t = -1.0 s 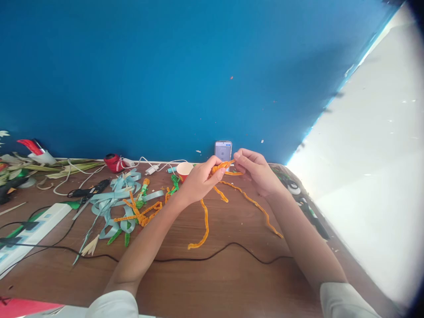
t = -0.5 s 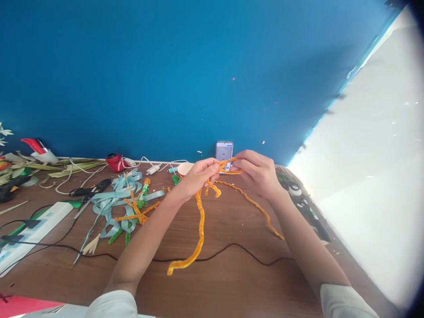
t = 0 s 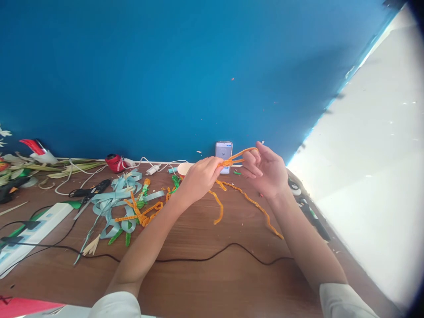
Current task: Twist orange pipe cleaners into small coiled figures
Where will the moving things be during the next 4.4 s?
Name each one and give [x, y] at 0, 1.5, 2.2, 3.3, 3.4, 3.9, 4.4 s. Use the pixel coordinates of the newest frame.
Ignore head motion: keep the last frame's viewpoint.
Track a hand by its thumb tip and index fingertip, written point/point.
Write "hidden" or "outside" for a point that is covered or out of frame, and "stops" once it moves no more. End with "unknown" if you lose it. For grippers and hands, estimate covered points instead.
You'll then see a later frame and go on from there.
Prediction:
orange pipe cleaner bundle: [224, 165] [210, 164] [203, 159] [213, 161] [214, 161] [217, 166] [206, 159]
left hand: [222, 167]/[224, 168] [212, 156]/[210, 161] [204, 149]/[202, 158] [212, 154]/[208, 163] [214, 156]/[212, 163] [218, 167]/[210, 175] [204, 148]/[197, 164]
right hand: [256, 144]/[260, 162] [280, 170]/[242, 202] [232, 177]/[231, 192] [267, 213]/[241, 217] [295, 209]/[250, 211] [262, 141]/[264, 117] [302, 182]/[260, 206]

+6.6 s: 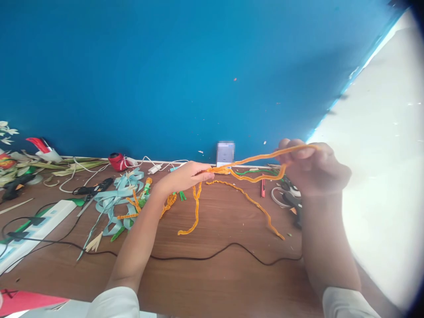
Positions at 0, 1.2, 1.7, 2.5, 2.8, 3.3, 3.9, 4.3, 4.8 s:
orange pipe cleaner bundle: [219, 170] [212, 159] [208, 153] [224, 171] [206, 149] [217, 160] [223, 167] [229, 172] [219, 168]
left hand: [215, 175]/[208, 183] [207, 157]/[196, 168] [201, 150]/[194, 164] [216, 170]/[213, 178] [199, 149]/[201, 157] [207, 161]/[210, 164] [217, 167]/[214, 175] [229, 175]/[229, 179] [226, 171]/[229, 168]
right hand: [313, 151]/[301, 155] [395, 187]/[339, 163] [254, 151]/[250, 165] [336, 130]/[306, 100] [241, 168]/[240, 178] unknown

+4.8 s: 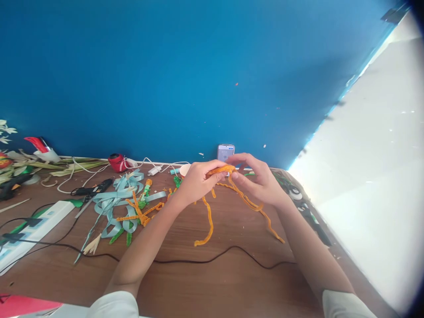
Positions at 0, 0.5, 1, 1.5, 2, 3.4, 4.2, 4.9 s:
orange pipe cleaner bundle: [221, 170] [223, 170] [225, 168] [228, 175] [225, 178] [220, 169] [215, 174] [203, 161]
left hand: [228, 173]/[232, 170] [228, 173]/[229, 173] [222, 170]/[224, 170] [228, 172]/[229, 176] [233, 177]/[226, 180] [224, 163]/[223, 170] [226, 166]/[221, 172] [213, 152]/[214, 155]
right hand: [234, 175]/[226, 162] [231, 171]/[228, 175] [231, 170]/[239, 182] [238, 167]/[236, 170] [238, 167]/[238, 173] [229, 178]/[231, 183] [221, 185]/[230, 196] [230, 182]/[227, 183]

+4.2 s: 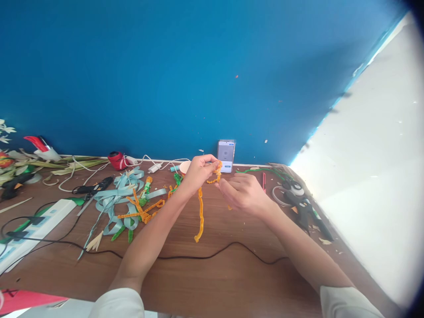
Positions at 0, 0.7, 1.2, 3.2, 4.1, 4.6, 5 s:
orange pipe cleaner bundle: [215, 171] [203, 158] [211, 167] [184, 162] [187, 182] [188, 192] [239, 163]
long looped orange pipe cleaner: hidden [236, 197] [239, 194] hidden hidden [279, 270] [279, 270]
left hand: [227, 163]/[221, 169] [212, 148]/[214, 152] [228, 169]/[226, 170] [192, 162]/[189, 171] unknown
right hand: [221, 182]/[230, 193] [230, 179]/[227, 180] [236, 176]/[230, 172] unknown

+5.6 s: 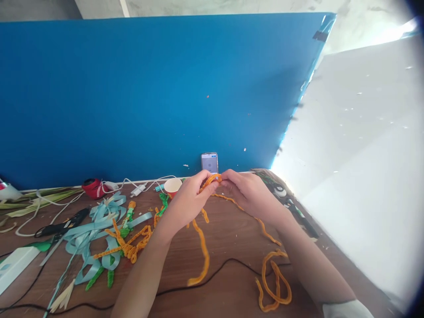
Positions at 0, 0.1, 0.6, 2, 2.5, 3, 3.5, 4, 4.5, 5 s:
orange pipe cleaner bundle: [210, 182] [208, 184] [209, 183] [201, 183] [204, 185] [210, 188] [210, 183] [220, 174] [266, 162] [245, 175]
left hand: [219, 181]/[216, 189] [218, 182]/[215, 190] [213, 179]/[213, 192] [208, 178]/[207, 190] [210, 181]/[207, 195] [206, 185]/[208, 195] [205, 182]/[206, 193] [212, 180]/[210, 195] [199, 171]/[204, 169] [206, 173]/[210, 172]
right hand: [224, 182]/[223, 187] [225, 184]/[223, 189] [217, 188]/[221, 191] [216, 185]/[214, 184] [215, 184]/[218, 190] [216, 190]/[219, 192] [217, 183]/[220, 187] [238, 165]/[242, 171] [282, 150]/[282, 154] [254, 160]/[252, 166]

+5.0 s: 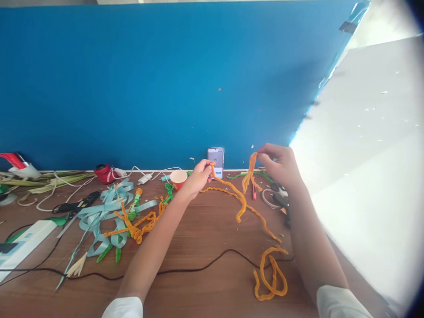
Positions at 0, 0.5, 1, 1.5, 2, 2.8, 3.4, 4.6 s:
orange pipe cleaner bundle: [251, 170] [215, 189] [236, 187] [222, 176] [226, 179] [226, 188] [221, 178] [228, 184]
left hand: [211, 165]/[216, 165] [219, 165]/[217, 165] [215, 169]/[218, 174] [204, 164]/[204, 172] [223, 167]/[221, 168] [225, 167]/[223, 172] [224, 172]/[215, 177] [220, 161]/[219, 168]
right hand: [261, 156]/[259, 162] [221, 174]/[220, 182] [234, 170]/[241, 173] [228, 176]/[227, 182] [233, 170]/[233, 177] [230, 180]/[232, 184] [229, 165]/[229, 170] [227, 177]/[224, 184]

